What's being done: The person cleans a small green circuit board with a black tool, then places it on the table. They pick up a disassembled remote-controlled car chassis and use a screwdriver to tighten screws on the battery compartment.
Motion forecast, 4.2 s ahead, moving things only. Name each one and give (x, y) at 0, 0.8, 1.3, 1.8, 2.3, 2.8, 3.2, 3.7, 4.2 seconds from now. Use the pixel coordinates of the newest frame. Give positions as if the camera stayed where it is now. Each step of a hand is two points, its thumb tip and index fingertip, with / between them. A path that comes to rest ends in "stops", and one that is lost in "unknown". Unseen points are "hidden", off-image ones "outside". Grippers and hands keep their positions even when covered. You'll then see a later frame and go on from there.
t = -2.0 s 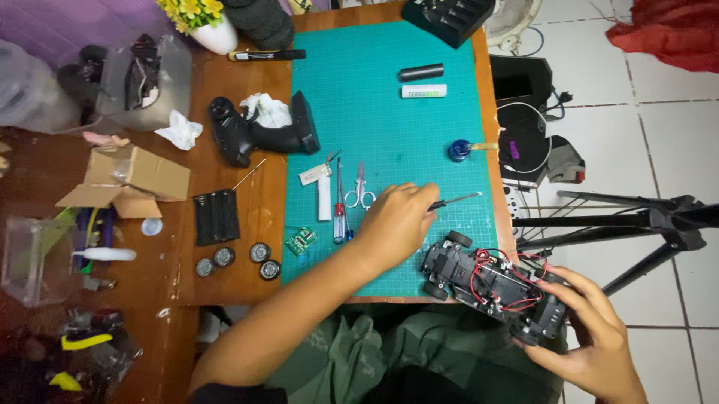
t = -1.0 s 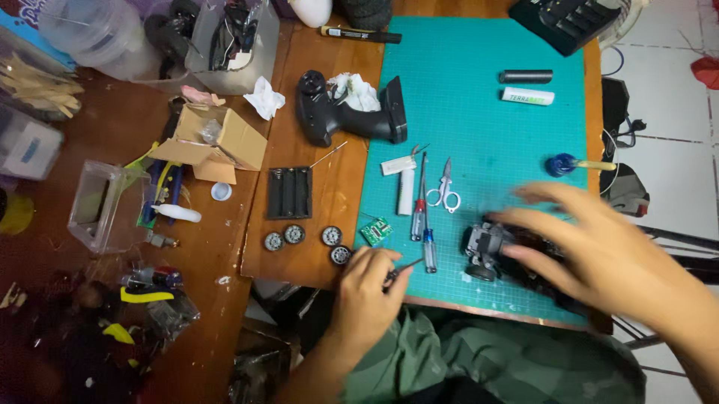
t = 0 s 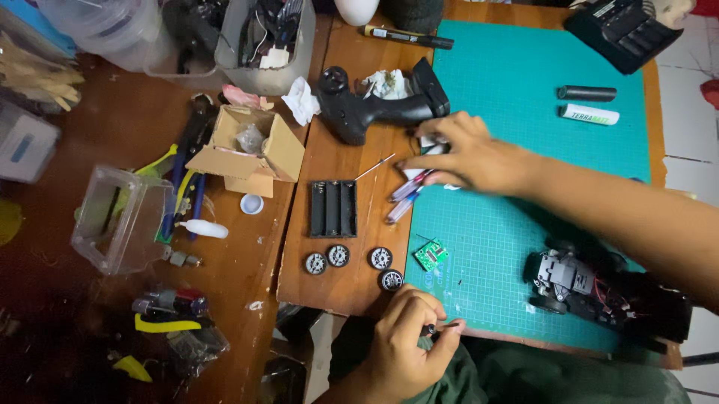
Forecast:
black-handled screwdriver: (436, 329) (433, 327) (434, 328) (431, 323) (434, 320) (434, 321) (576, 259) (534, 247) (546, 252)
RC car chassis: (601, 296) (601, 296) (601, 296) (601, 296) (601, 296) (601, 296) (634, 305) (585, 280) (576, 280)
black pistol-grip remote controller: (382, 107) (378, 105) (370, 107) (374, 57) (375, 35) (379, 46) stops
red-handled screwdriver: (411, 184) (380, 195) stops
blue-handled screwdriver: (409, 201) (376, 220) stops
small silver scissors: (447, 183) (414, 203) stops
white cylindrical battery: (418, 171) (366, 161) stops
flat silver battery pack: (433, 143) (435, 137) (393, 143) stops
black plastic chassis cover: (668, 314) (668, 314) (668, 314) (668, 314) (668, 314) (668, 314) (693, 326) (642, 287) (648, 288)
left hand: (457, 322)/(431, 324) (455, 323)/(429, 323) (458, 322)/(431, 324) (454, 318)/(429, 322) (462, 313)/(434, 317) (466, 315)/(440, 320) (598, 295)/(561, 275) (541, 271)/(520, 263) (535, 269)/(538, 232)
right hand: (429, 189)/(406, 168) (443, 159)/(446, 134) (398, 140)/(390, 116) (391, 108)/(397, 78) (372, 87)/(374, 67) outside (709, 370)/outside (666, 324)/(667, 265) (652, 315)/(656, 251)

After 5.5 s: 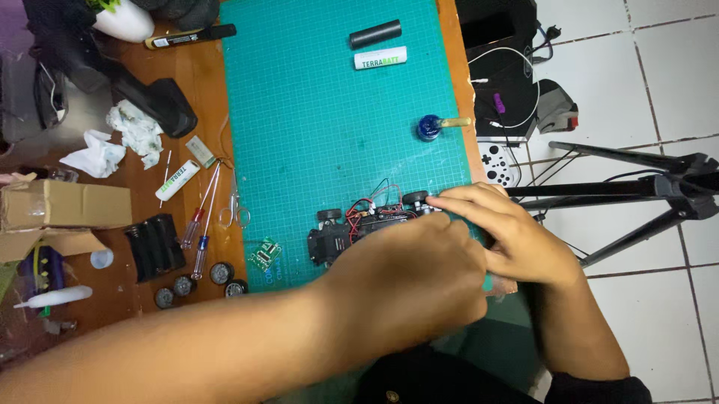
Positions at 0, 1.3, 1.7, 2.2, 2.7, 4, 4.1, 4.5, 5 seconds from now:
RC car chassis: (371, 224) (347, 220) (355, 222) (352, 222) (351, 221) hidden hidden (403, 228) (380, 241)
left hand: (455, 297)/(425, 297) (440, 270)/(414, 269) (414, 277)/(398, 269) (448, 262)/(439, 240) (423, 266)/(406, 264) (450, 267)/(406, 257) (455, 276)/(395, 259) (447, 256)/(395, 248) (441, 209)/(397, 208)
right hand: (466, 245)/(431, 201) (453, 256)/(437, 206) (455, 253)/(432, 205) (452, 252)/(444, 220) (450, 251)/(436, 204) (449, 254)/(441, 208) stops

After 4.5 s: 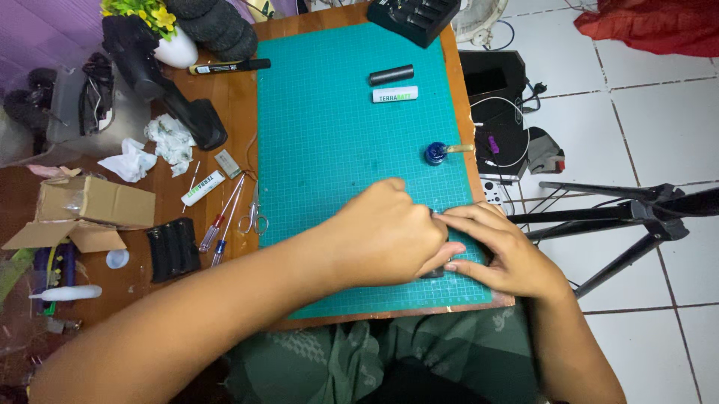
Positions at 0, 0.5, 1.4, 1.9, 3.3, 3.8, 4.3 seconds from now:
RC car chassis: (410, 245) (389, 256) (388, 257) (388, 259) (392, 242) stops
left hand: (452, 258)/(405, 252) (447, 217)/(408, 217) (446, 219)/(408, 216) (432, 231)/(394, 229) (428, 271)/(395, 267) (441, 271)/(424, 245) (440, 270)/(396, 255)

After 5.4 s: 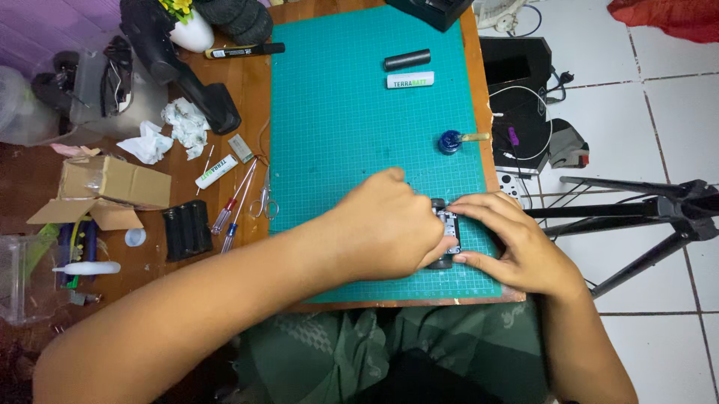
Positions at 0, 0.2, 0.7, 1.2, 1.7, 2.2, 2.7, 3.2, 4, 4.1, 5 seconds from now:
black-handled screwdriver: hidden hidden hidden (211, 286) (271, 290) (285, 286) hidden hidden hidden hidden (231, 215)
RC car chassis: (404, 233) (404, 233) (410, 236) (385, 232) (388, 234) (394, 234) (418, 243) (420, 242) (384, 236) (395, 242) (382, 239)
black plastic chassis cover: (449, 230) (448, 236) (444, 231) (431, 229) (434, 232) (441, 234) (441, 240) (445, 240) hidden hidden (359, 158)
left hand: (448, 250)/(408, 243) (436, 242)/(421, 220) (422, 241)/(398, 224) (182, 302)/(196, 295) (258, 297)/(256, 292) (273, 297)/(273, 290) (402, 237)/(396, 227) (435, 221)/(431, 217) (453, 234)/(444, 215) (444, 236)/(434, 226) (206, 223)/(207, 236)
right hand: (456, 263)/(451, 211) (457, 262)/(452, 210) (459, 262)/(451, 205) (446, 255)/(437, 206) (444, 257)/(436, 207) (453, 258)/(443, 211) (451, 265)/(444, 217) (452, 268)/(448, 217) (456, 266)/(452, 212) (453, 266)/(452, 210) (369, 173)/(354, 121)

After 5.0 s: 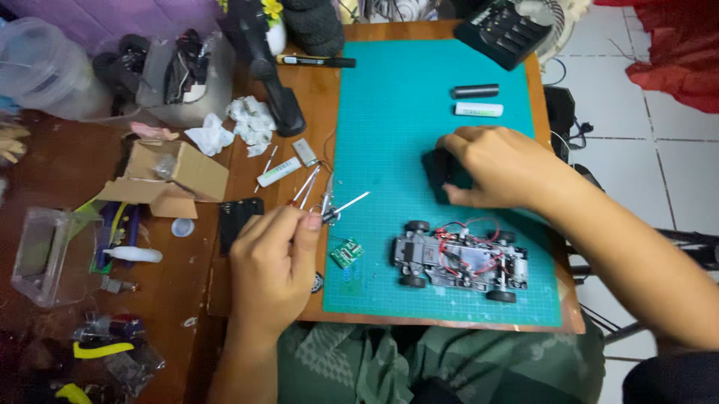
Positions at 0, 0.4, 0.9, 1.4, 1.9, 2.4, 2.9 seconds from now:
black-handled screwdriver: (337, 210) (330, 208) (333, 209) (336, 209) (342, 206) (349, 205) (355, 194)
black plastic chassis cover: (440, 175) (408, 158) (423, 166) (431, 158) (428, 146) stops
left hand: (314, 214)/(306, 228) (309, 209)/(304, 221) (313, 211)/(308, 221) (320, 208)/(313, 220) (328, 206)/(320, 214) (338, 204)/(330, 208) (350, 193)/(339, 200)
right hand: (449, 191)/(440, 141) (439, 169)/(414, 161) (425, 191)/(431, 159) (432, 171)/(425, 142) (441, 164)/(420, 126) (438, 163)/(420, 131) (443, 165)/(417, 110)

